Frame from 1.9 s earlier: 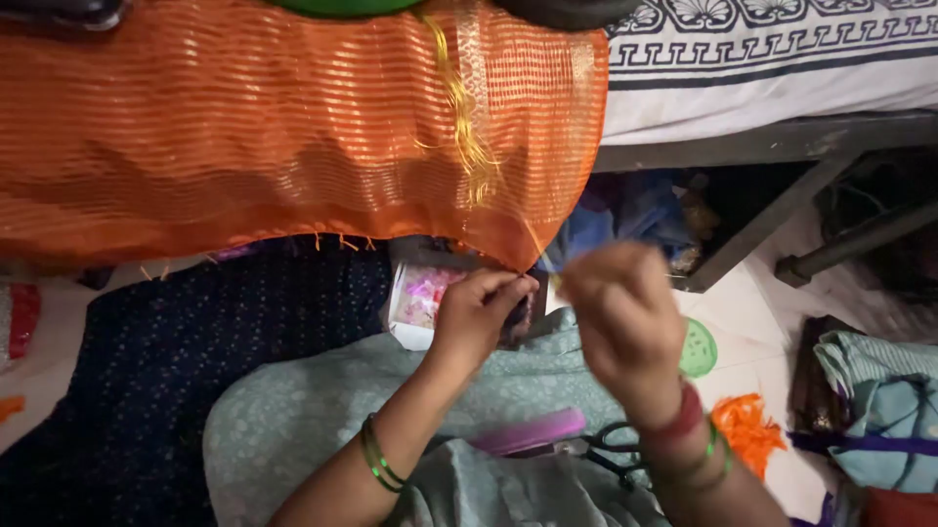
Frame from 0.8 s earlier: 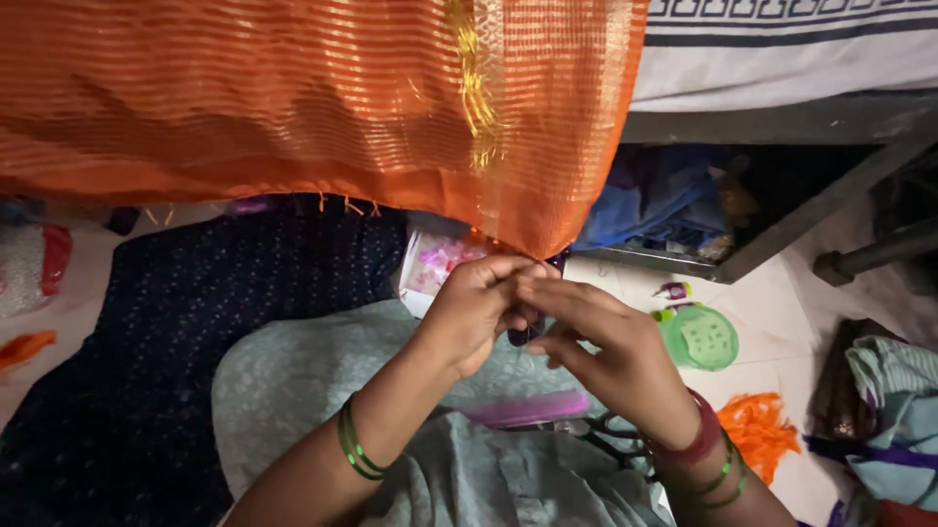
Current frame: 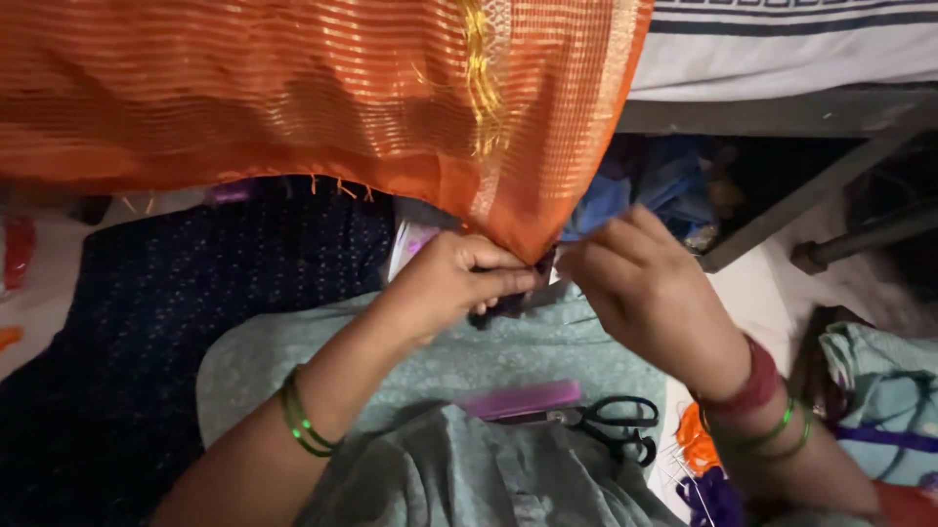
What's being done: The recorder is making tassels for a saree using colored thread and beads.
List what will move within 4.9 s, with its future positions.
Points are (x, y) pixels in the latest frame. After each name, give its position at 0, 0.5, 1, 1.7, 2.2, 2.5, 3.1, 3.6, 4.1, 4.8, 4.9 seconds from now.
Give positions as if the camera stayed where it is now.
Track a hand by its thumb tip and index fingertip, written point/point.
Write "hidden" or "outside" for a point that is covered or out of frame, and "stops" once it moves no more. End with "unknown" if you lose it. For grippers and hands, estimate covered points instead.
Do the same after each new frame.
orange saree with gold stripes: (337, 100) (317, 82) (308, 86) (325, 83) (332, 82) (338, 83) (352, 68) (352, 83) stops
dark purple thread bundle: (510, 303) (490, 286) (472, 269) (473, 272) (483, 266) (509, 267) (518, 265) (526, 263) (529, 281) (515, 285) (509, 281)
thin gold thread strand: (548, 259) hidden hidden hidden hidden (524, 260) hidden hidden hidden hidden (511, 254)
left hand: (533, 282)/(539, 276) (509, 272)/(516, 261) (507, 264)/(508, 261) (504, 265)/(503, 248) (510, 265)/(510, 257) (504, 268)/(508, 257) (521, 272)/(522, 257) (529, 268)/(513, 261) (531, 273)/(522, 268) (513, 256)/(501, 259) (494, 243)/(487, 250)
right hand: (578, 278)/(566, 267) (505, 262)/(492, 256) (516, 233)/(508, 214) (545, 282)/(501, 258) (526, 243)/(519, 227) (569, 275)/(548, 261) (528, 240)/(516, 229) (546, 255)/(538, 256) (542, 260)/(535, 262) (533, 259)/(533, 263) (532, 261)/(534, 262)

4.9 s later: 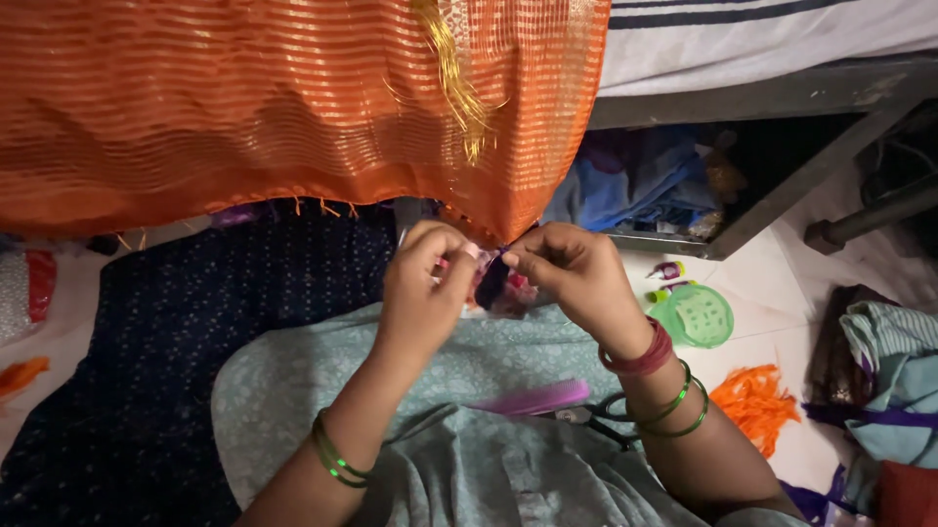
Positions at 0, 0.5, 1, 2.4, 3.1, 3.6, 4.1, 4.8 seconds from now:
orange saree with gold stripes: (315, 110) (307, 111) (307, 115) (327, 121) (340, 124) (325, 124) stops
dark purple thread bundle: (491, 283) (487, 283) (486, 274) (496, 266) (503, 264) (503, 267) (503, 270) (508, 279)
thin gold thread strand: (490, 256) (483, 254) (481, 258) (496, 276) (514, 270) (510, 273) (507, 276) hidden
left hand: (470, 247)/(464, 254) (463, 249)/(469, 254) (452, 232)/(455, 232) (494, 293)/(491, 290) (509, 289)/(511, 274) (489, 276)/(487, 276) (503, 286)/(494, 282) (493, 277)/(510, 245)
right hand: (512, 261)/(514, 262) (509, 260)/(513, 259) (505, 263)/(508, 256) (544, 268)/(533, 251) (543, 291)/(521, 277) (515, 288)/(494, 267) (539, 271)/(535, 264) (526, 283)/(521, 280)

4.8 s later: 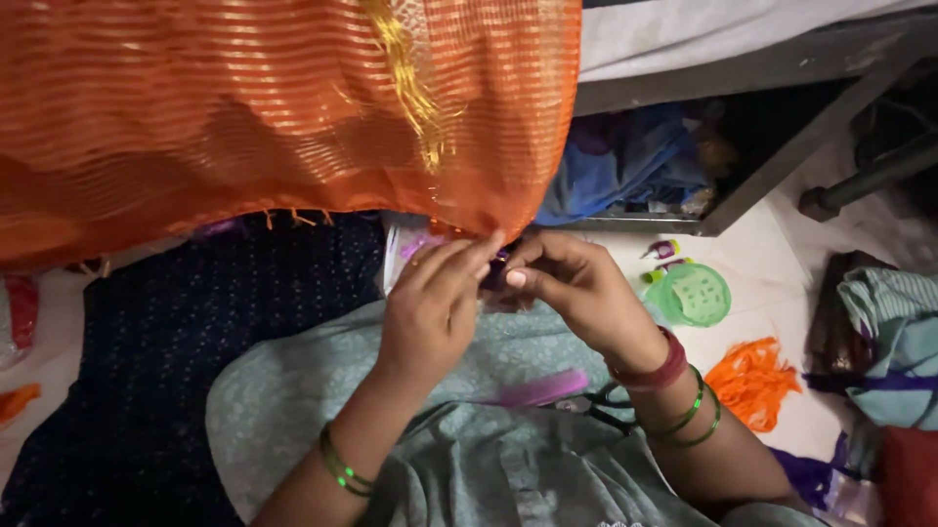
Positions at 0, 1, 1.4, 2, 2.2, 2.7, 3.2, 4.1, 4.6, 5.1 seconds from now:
orange saree with gold stripes: (293, 117) (296, 109) (289, 112) (290, 115) (284, 114) (292, 107) (290, 100) (269, 99) (259, 97) (259, 90)
black-handled scissors: (589, 404) (589, 404) (589, 404) (589, 404) (589, 404) (589, 404) (589, 404) (589, 404) (603, 420) (599, 342)
pink plastic comb: (538, 389) (538, 389) (538, 389) (538, 389) (538, 389) (538, 389) (538, 389) (538, 389) (538, 389) (520, 382)
dark purple thread bundle: (494, 274) (504, 285) (491, 281) (471, 274) (464, 271) (516, 290) (516, 290) (487, 266) (486, 258) (484, 250)
thin gold thread strand: hidden (498, 253) (495, 256) (489, 260) (487, 262) (523, 270) (531, 255) (484, 233) (479, 217) (474, 202)
left hand: (477, 273)/(493, 239) (481, 257)/(474, 259) (502, 274)/(500, 267) (483, 263)/(476, 257) (493, 265)/(485, 262) (514, 277)/(505, 268) (501, 252)/(490, 253) (483, 250)/(476, 250) (470, 157)/(463, 158) (464, 206)/(459, 207)
right hand: (512, 277)/(508, 274) (531, 275)/(522, 253) (522, 269)/(515, 252) (500, 266)/(493, 238) (524, 260)/(512, 242) (573, 249)/(580, 230) (556, 261)/(559, 251) (541, 354)/(538, 347) (660, 473)/(642, 422) (616, 408)/(634, 398)

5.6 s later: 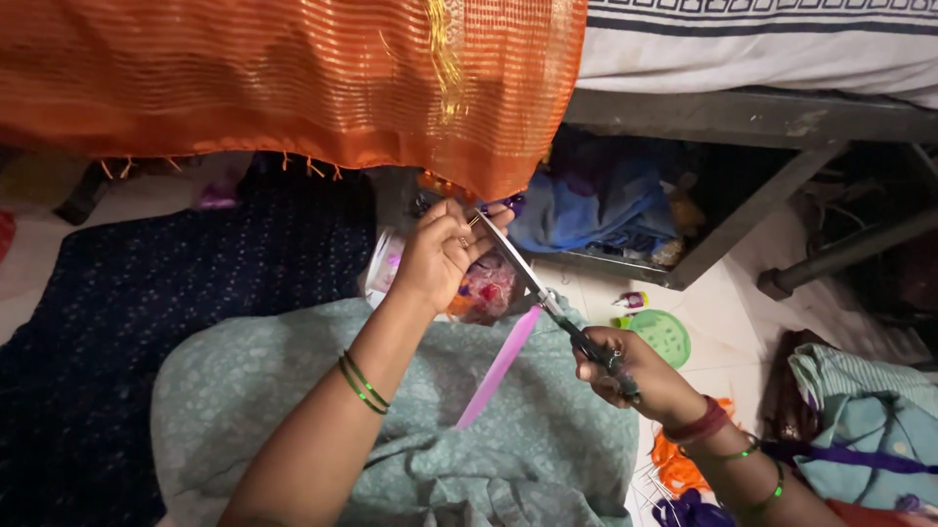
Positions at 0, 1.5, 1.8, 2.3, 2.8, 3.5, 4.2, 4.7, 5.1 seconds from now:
orange saree with gold stripes: (296, 85) (277, 79) (292, 75) (307, 68) (288, 81) (288, 81) (305, 57) (336, 67) (322, 64)
black-handled scissors: (557, 313) (594, 286) (592, 274) (591, 261) (595, 374) (561, 397) stops
pink plastic comb: (498, 366) (536, 357) (539, 347) (546, 338) (529, 407) (542, 432) stops
dark purple thread bundle: hidden (468, 246) (477, 243) (487, 263) (438, 276) (476, 295) (552, 302) (554, 297) (545, 299)
left hand: (464, 225)/(456, 228) (478, 218)/(488, 222) (484, 224)/(492, 225) (496, 241)/(500, 246) (446, 245)/(455, 248) (476, 251)/(494, 261) (460, 200)/(449, 153) (441, 160)/(517, 171) (431, 159)/(507, 181)
right hand: (578, 370)/(590, 369) (614, 356)/(626, 320) (604, 336)/(625, 303) (605, 329)/(642, 292) (630, 443)/(636, 404) (614, 423)/(603, 402) (545, 291)/(543, 286) (574, 295)/(583, 294) (563, 291)/(567, 281)

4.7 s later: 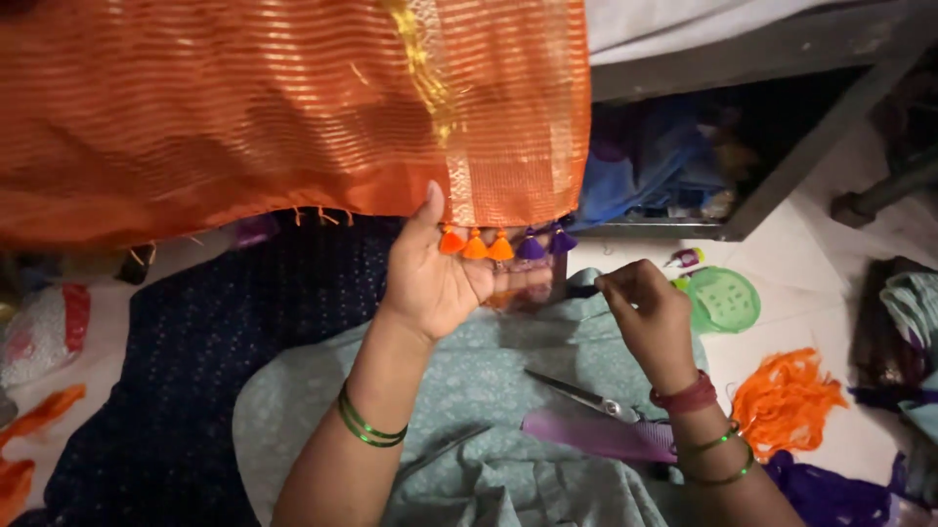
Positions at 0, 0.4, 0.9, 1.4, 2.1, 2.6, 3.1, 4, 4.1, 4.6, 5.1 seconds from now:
orange saree with gold stripes: (300, 114) (288, 113) (295, 114) (295, 114) (280, 133) (275, 152) (281, 155) (273, 151) (268, 148) (259, 146) (270, 148)
dark purple thread bundle: (582, 290) (570, 296) (556, 299) (545, 300) (511, 293) (450, 280) (466, 281) (450, 284) (455, 299) (464, 317) (477, 301)
left hand: (423, 186)/(509, 177) (415, 184)/(501, 189) (501, 258)/(483, 209) (483, 337)/(484, 332) (451, 243)/(448, 237) (451, 283)/(449, 277) (451, 290)/(453, 285) (460, 284)/(453, 269) (453, 280)/(447, 252) (482, 278)/(495, 274) (471, 272)/(473, 263)
right hand: (601, 286)/(612, 283) (588, 286)/(591, 274) (561, 300)/(556, 287) (625, 246)/(624, 245) (520, 276)/(523, 267) (498, 278)/(474, 258) (500, 273)/(469, 251) (482, 291)/(462, 287) (492, 291)/(471, 284) (516, 273)/(511, 265) (540, 224)/(553, 216)

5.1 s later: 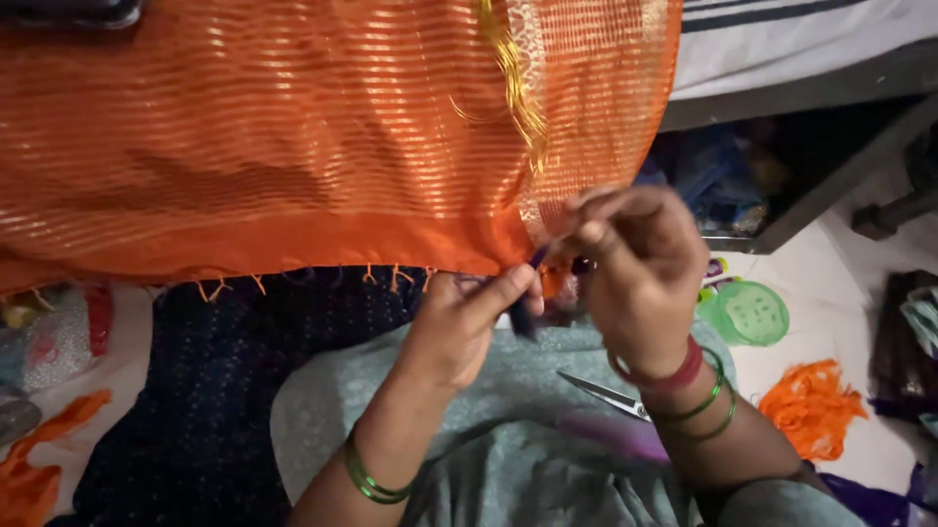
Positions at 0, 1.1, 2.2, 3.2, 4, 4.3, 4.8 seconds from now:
orange saree with gold stripes: (340, 143) (331, 134) (316, 124) (272, 122) (302, 137) (307, 143) (318, 147)
dark purple thread bundle: (525, 300) (503, 329) (500, 323) (497, 299) (476, 290) (505, 303) (503, 300)
left hand: (517, 272)/(519, 263) (495, 296)/(502, 285) (498, 288)/(512, 284) (498, 271)/(502, 272) (467, 267)/(483, 263) (494, 278)/(512, 276) (495, 277)/(515, 273)
right hand: (593, 226)/(607, 219) (572, 385)/(544, 380) (507, 294)/(492, 305) (486, 165)/(478, 161) (859, 252)/(861, 242) (533, 326)/(518, 303) (503, 335)/(524, 299)

